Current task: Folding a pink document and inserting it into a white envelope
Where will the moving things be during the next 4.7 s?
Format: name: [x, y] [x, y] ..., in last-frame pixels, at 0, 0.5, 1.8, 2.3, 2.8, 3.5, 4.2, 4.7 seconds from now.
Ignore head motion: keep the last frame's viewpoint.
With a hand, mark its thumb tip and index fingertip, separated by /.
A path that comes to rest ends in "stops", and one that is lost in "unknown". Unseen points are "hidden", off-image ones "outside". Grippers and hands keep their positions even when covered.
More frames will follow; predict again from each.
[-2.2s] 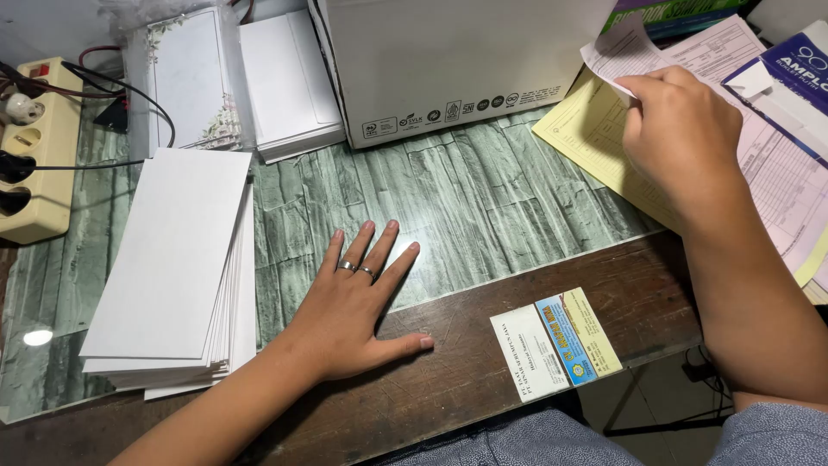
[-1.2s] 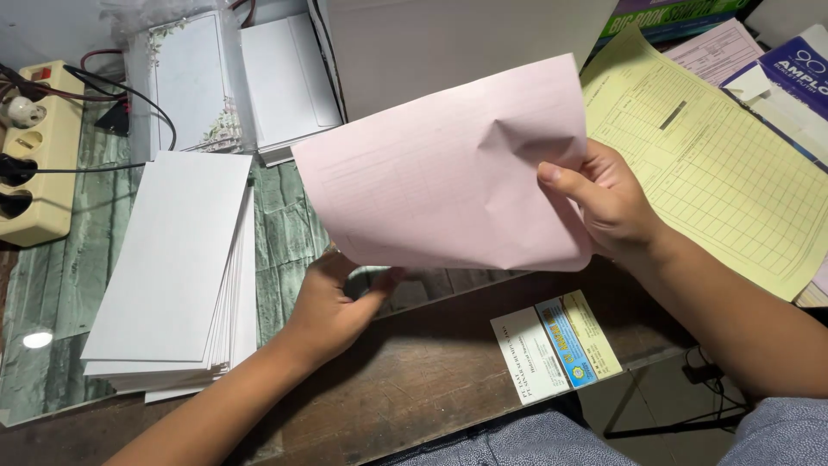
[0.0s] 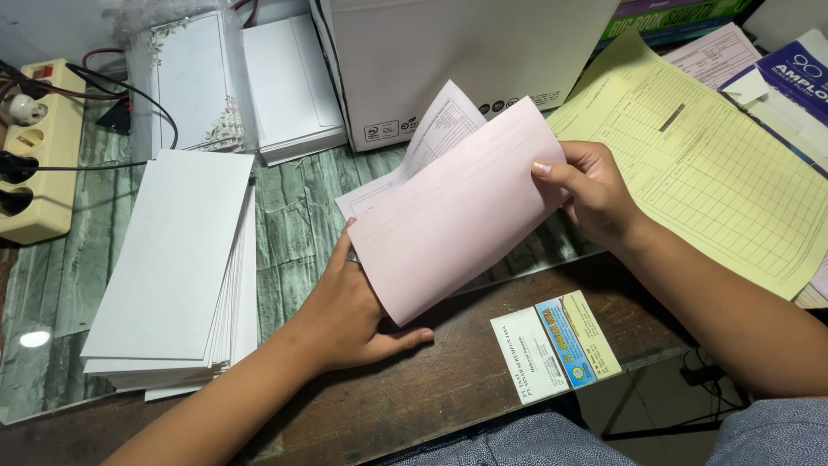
pink paper document: [450, 210] [432, 214] [424, 242] [427, 242] [450, 187] [450, 196] [451, 251] [459, 245]
left hand: [433, 337]/[424, 278] [441, 353]/[400, 251] [428, 419]/[450, 286] [433, 401]/[445, 287] [386, 269]/[327, 213] [425, 313]/[439, 256] [377, 260]/[375, 198] [389, 271]/[393, 227]
right hand: [546, 168]/[543, 177] [525, 173]/[525, 182] [495, 192]/[478, 165] [496, 187]/[481, 173] [526, 145]/[515, 140] [504, 174]/[493, 149] [496, 212]/[474, 199] [500, 211]/[505, 147]

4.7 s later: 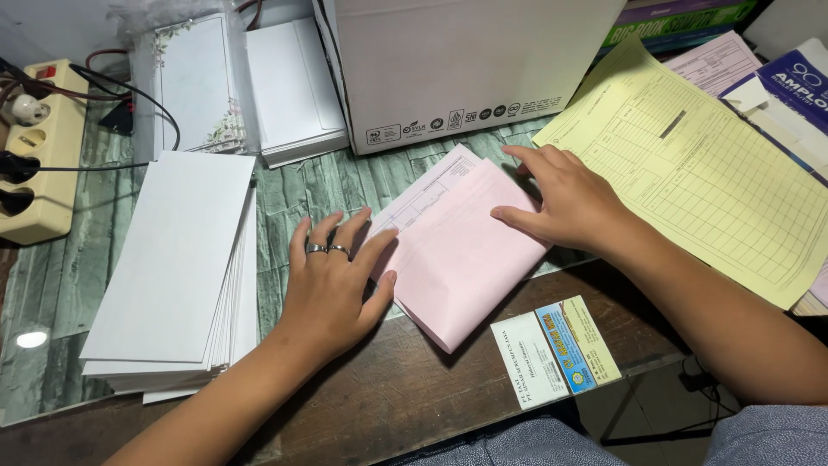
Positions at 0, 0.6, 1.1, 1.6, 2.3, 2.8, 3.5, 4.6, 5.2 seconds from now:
pink paper document: [459, 249] [465, 258] [475, 264] [478, 269] [459, 253] [457, 250] [450, 246] stops
left hand: [390, 274]/[394, 230] [392, 281]/[396, 247] [392, 283]/[395, 244] [383, 280]/[383, 221] [380, 251]/[353, 201] [382, 245]/[366, 231] [359, 233]/[351, 264] [359, 233]/[354, 257] [352, 230]/[348, 264]
right hand: [501, 216]/[507, 151] [500, 200]/[510, 176] [502, 197]/[504, 160] [508, 191]/[498, 190] [504, 170]/[516, 183] [503, 163]/[503, 175] [510, 161]/[509, 173] [515, 157]/[512, 164] [517, 160]/[513, 166]

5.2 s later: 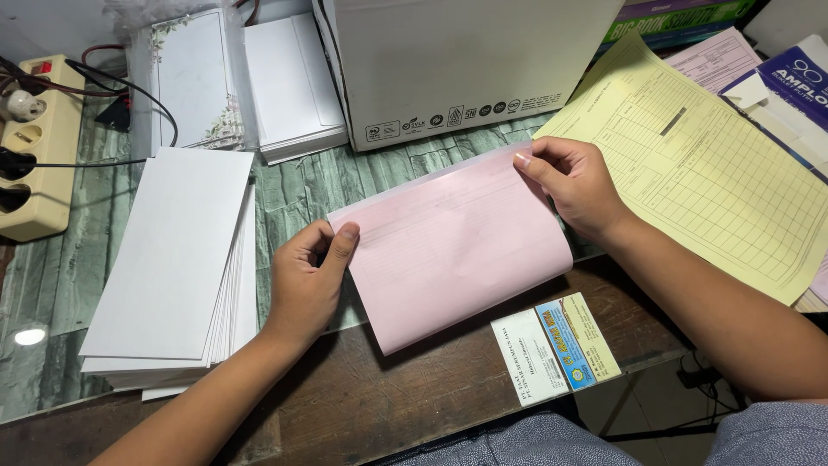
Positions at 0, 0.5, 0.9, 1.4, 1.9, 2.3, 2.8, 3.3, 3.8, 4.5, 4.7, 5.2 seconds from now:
left hand: [353, 227]/[348, 261] [356, 229]/[350, 259] [355, 223]/[351, 222] [347, 218]/[350, 230] [343, 215]/[344, 216] [340, 214]/[338, 217] [337, 213]/[336, 221] [341, 216]/[339, 220] [348, 218]/[348, 216] [343, 215]/[344, 222] stops
right hand: [518, 157]/[515, 164] [519, 154]/[515, 161] [524, 151]/[520, 159] [523, 150]/[519, 156] [526, 150]/[523, 157] stops

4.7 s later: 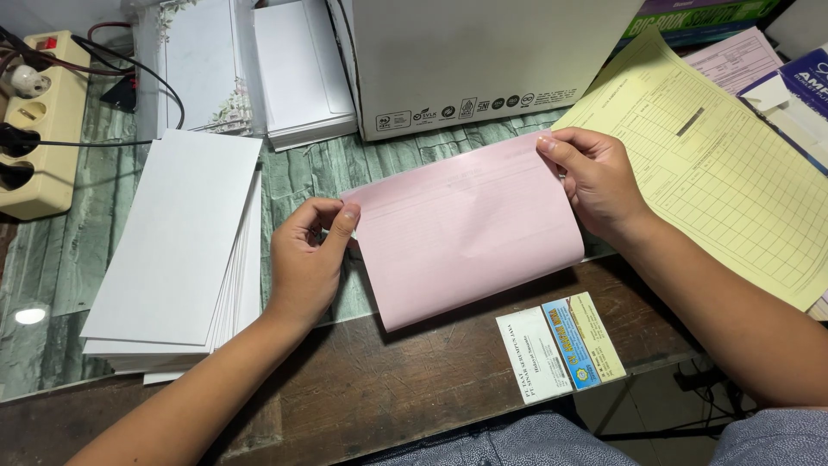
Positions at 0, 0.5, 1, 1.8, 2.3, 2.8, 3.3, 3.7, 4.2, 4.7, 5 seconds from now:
pink paper document: [463, 229] [463, 229] [465, 227] [466, 227] [466, 227] [467, 227] [466, 227] [465, 227] [482, 231] [481, 245] [477, 251]
left hand: [351, 205]/[352, 212] [353, 204]/[354, 213] [350, 202]/[352, 213] [353, 203]/[354, 214] [357, 204]/[358, 214] [356, 204]/[357, 214] [357, 204]/[358, 214] [356, 205]/[357, 213] [376, 220]/[369, 225] [376, 238]/[375, 227] [375, 234]/[380, 233]
right hand: [544, 141]/[539, 149] [544, 140]/[540, 147] [546, 137]/[544, 143] [548, 137]/[544, 144] [548, 135]/[544, 142] [546, 133]/[542, 140] [549, 133]/[543, 140] [549, 136]/[543, 143] [548, 131]/[544, 135] [520, 173]/[516, 166] [518, 180]/[515, 169]

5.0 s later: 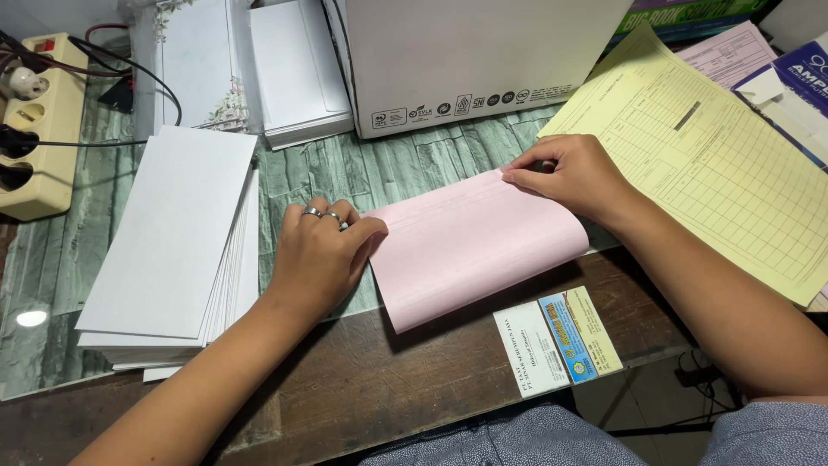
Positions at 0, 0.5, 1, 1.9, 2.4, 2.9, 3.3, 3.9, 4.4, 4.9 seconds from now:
left hand: [372, 231]/[377, 230] [395, 260]/[374, 236] [401, 268]/[375, 239] [389, 249]/[378, 239] [485, 373]/[484, 293] [447, 396]/[457, 324] [418, 432]/[425, 336] [448, 403]/[442, 326] [480, 419]/[502, 316] [443, 436]/[459, 329]
right hand: [513, 176]/[511, 165] [510, 185]/[504, 183] [507, 291]/[494, 246] [500, 384]/[473, 306] [500, 382]/[478, 303] [501, 382]/[476, 305] [504, 381]/[476, 304] [545, 353]/[511, 298] [545, 350]/[513, 296] [551, 359]/[526, 291]

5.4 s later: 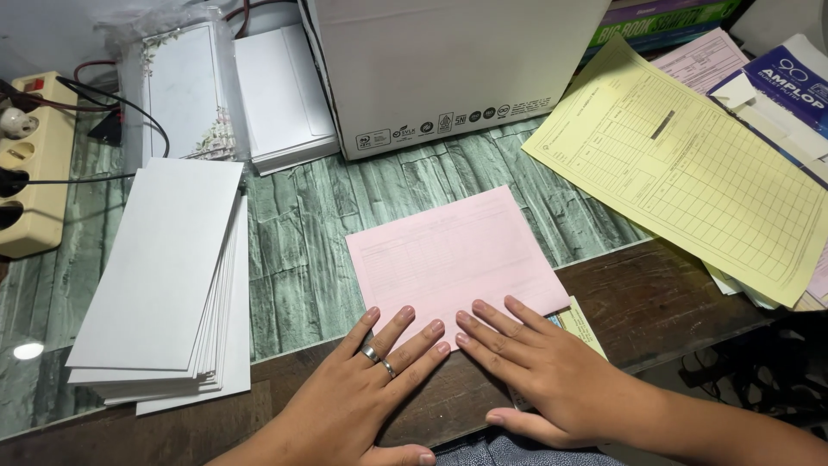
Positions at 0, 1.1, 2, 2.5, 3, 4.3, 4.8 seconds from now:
pink paper document: [454, 272] [455, 273] [458, 278] [463, 278] [462, 279] [445, 223] [445, 213]
left hand: [435, 462]/[448, 347] [437, 457]/[446, 343] [414, 280]/[390, 209] [414, 285]/[399, 213] [416, 284]/[396, 212] [464, 344]/[429, 284] [462, 344]/[429, 283]
right hand: [483, 418]/[457, 338] [545, 336]/[534, 292] [464, 239]/[457, 181] [470, 240]/[471, 200] [471, 237]/[480, 205] [484, 208]/[464, 190] [501, 212]/[458, 203]

